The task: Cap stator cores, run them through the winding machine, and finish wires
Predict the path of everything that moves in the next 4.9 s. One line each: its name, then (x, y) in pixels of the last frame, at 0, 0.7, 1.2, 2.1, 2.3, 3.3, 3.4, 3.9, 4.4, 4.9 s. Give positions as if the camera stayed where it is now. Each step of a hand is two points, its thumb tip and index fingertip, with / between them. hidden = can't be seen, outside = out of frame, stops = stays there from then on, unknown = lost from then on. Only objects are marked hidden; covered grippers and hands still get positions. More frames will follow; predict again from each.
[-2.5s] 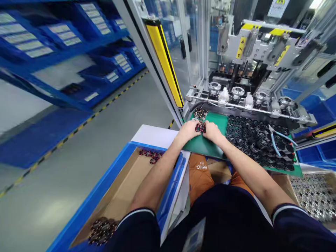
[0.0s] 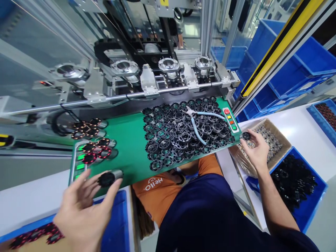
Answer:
steel stator core with black caps: (110, 178) (22, 142) (36, 53) (70, 67) (78, 69) (67, 69) stops
steel stator core with black caps: (247, 137) (231, 102) (118, 52) (113, 56) (116, 57) (123, 64) stops
steel stator core with black caps: hidden hidden hidden hidden hidden (155, 147) (152, 146) (102, 177) (108, 178) (116, 178)
steel stator core with black caps: hidden hidden hidden hidden hidden (163, 141) (158, 139) (149, 176) (252, 133) (244, 135)
left hand: (125, 178)/(99, 167) (47, 147)/(15, 129) (35, 47)/(27, 59) (84, 84)/(67, 58) (91, 92)/(69, 62) (160, 149)/(157, 141) (155, 149)/(151, 139) (112, 196)/(92, 166) (121, 179)/(110, 168) (127, 179)/(113, 173)
right hand: (240, 139)/(245, 130) (223, 112)/(231, 93) (127, 64)/(115, 47) (115, 62)/(122, 54) (126, 67)/(123, 61) (164, 144)/(162, 139) (163, 144)/(157, 139) (151, 195)/(139, 169) (245, 137)/(252, 126) (240, 137)/(247, 131)

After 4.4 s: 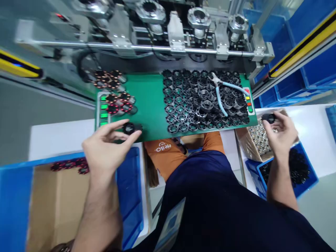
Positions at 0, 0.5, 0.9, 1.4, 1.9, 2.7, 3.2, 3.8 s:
steel stator core with black caps: (131, 129) (137, 131) (116, 128) (139, 132) (176, 3) (195, 14) (197, 14) (199, 15)
steel stator core with black caps: (269, 118) (257, 120) (265, 119) (258, 119) (284, 12) (245, 12) (242, 15) (240, 19)
left hand: (142, 133)/(132, 121) (146, 135)/(134, 127) (128, 136)/(105, 119) (145, 132)/(132, 118) (187, 26)/(170, 0) (194, 25)/(192, 9) unknown
right hand: (262, 120)/(271, 111) (253, 121)/(261, 117) (260, 121)/(268, 116) (252, 121)/(257, 117) (256, 43)/(260, 24) (225, 27)/(232, 19) (231, 31)/(227, 23) (233, 46)/(235, 15)

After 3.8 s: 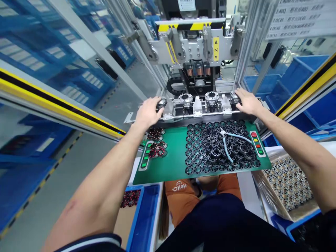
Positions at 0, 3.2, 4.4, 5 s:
left hand: (166, 107)/(162, 98) (167, 153)/(167, 135) (166, 157)/(171, 153) (175, 164)/(176, 164)

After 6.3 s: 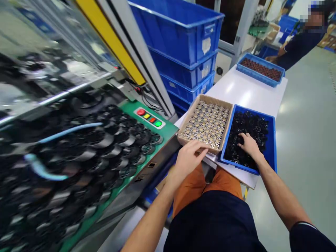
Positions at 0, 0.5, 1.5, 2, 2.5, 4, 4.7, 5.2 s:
steel stator core: hidden hidden (213, 126) hidden hidden (213, 126) (214, 129) (210, 119)
steel stator core: hidden hidden (213, 136) hidden hidden (213, 135) (213, 138) (203, 123)
left hand: (205, 149)/(207, 149) (217, 146)/(214, 144) (211, 120)/(218, 125) unknown
right hand: (237, 142)/(239, 136) (240, 137)/(243, 134) (216, 127)/(215, 126) (215, 135)/(216, 123) (215, 134)/(214, 126) (216, 131)/(219, 123) (216, 134)/(216, 125) (242, 122)/(243, 114)

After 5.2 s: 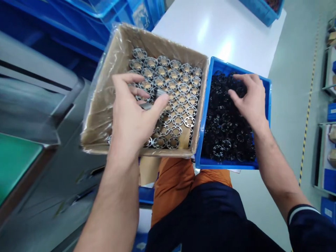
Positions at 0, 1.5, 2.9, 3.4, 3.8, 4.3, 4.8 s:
steel stator core: (161, 95) (139, 87) stops
steel stator core: (147, 106) hidden (156, 123) (178, 119) (180, 121) (178, 123) (165, 88)
black plastic end cap: (239, 90) (187, 122) (162, 120) (184, 118) hidden hidden hidden
black plastic end cap: hidden hidden (197, 113) (190, 119) (185, 120) (184, 122) (164, 94)
right hand: (228, 93)/(229, 79) (180, 136)/(180, 115) (191, 130)/(196, 105) (190, 132)/(201, 127) (183, 133)/(185, 113) (184, 136)/(186, 117) (220, 105)/(218, 96)

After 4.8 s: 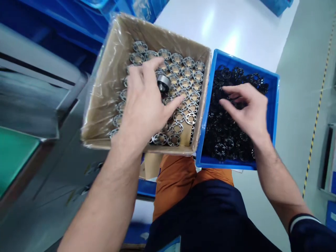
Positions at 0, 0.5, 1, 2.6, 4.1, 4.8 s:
steel stator core: (163, 83) (146, 59) stops
black plastic end cap: (163, 89) (147, 65) stops
steel stator core: hidden hidden (162, 102) (177, 124) (178, 118) (166, 104)
steel stator core: hidden hidden (170, 119) (178, 138) (178, 135) hidden
black plastic end cap: hidden (251, 106) (230, 109) (184, 123) (184, 117) hidden
left hand: (189, 99)/(167, 69) (172, 136)/(178, 131) (172, 109)/(174, 103) (170, 110)/(188, 98) (179, 109)/(191, 107) (178, 105)/(167, 80)
right hand: (222, 101)/(220, 91) (247, 109)/(245, 102) (225, 116)/(226, 102) (184, 136)/(174, 116) (184, 130)/(180, 109) (245, 88)/(246, 74)

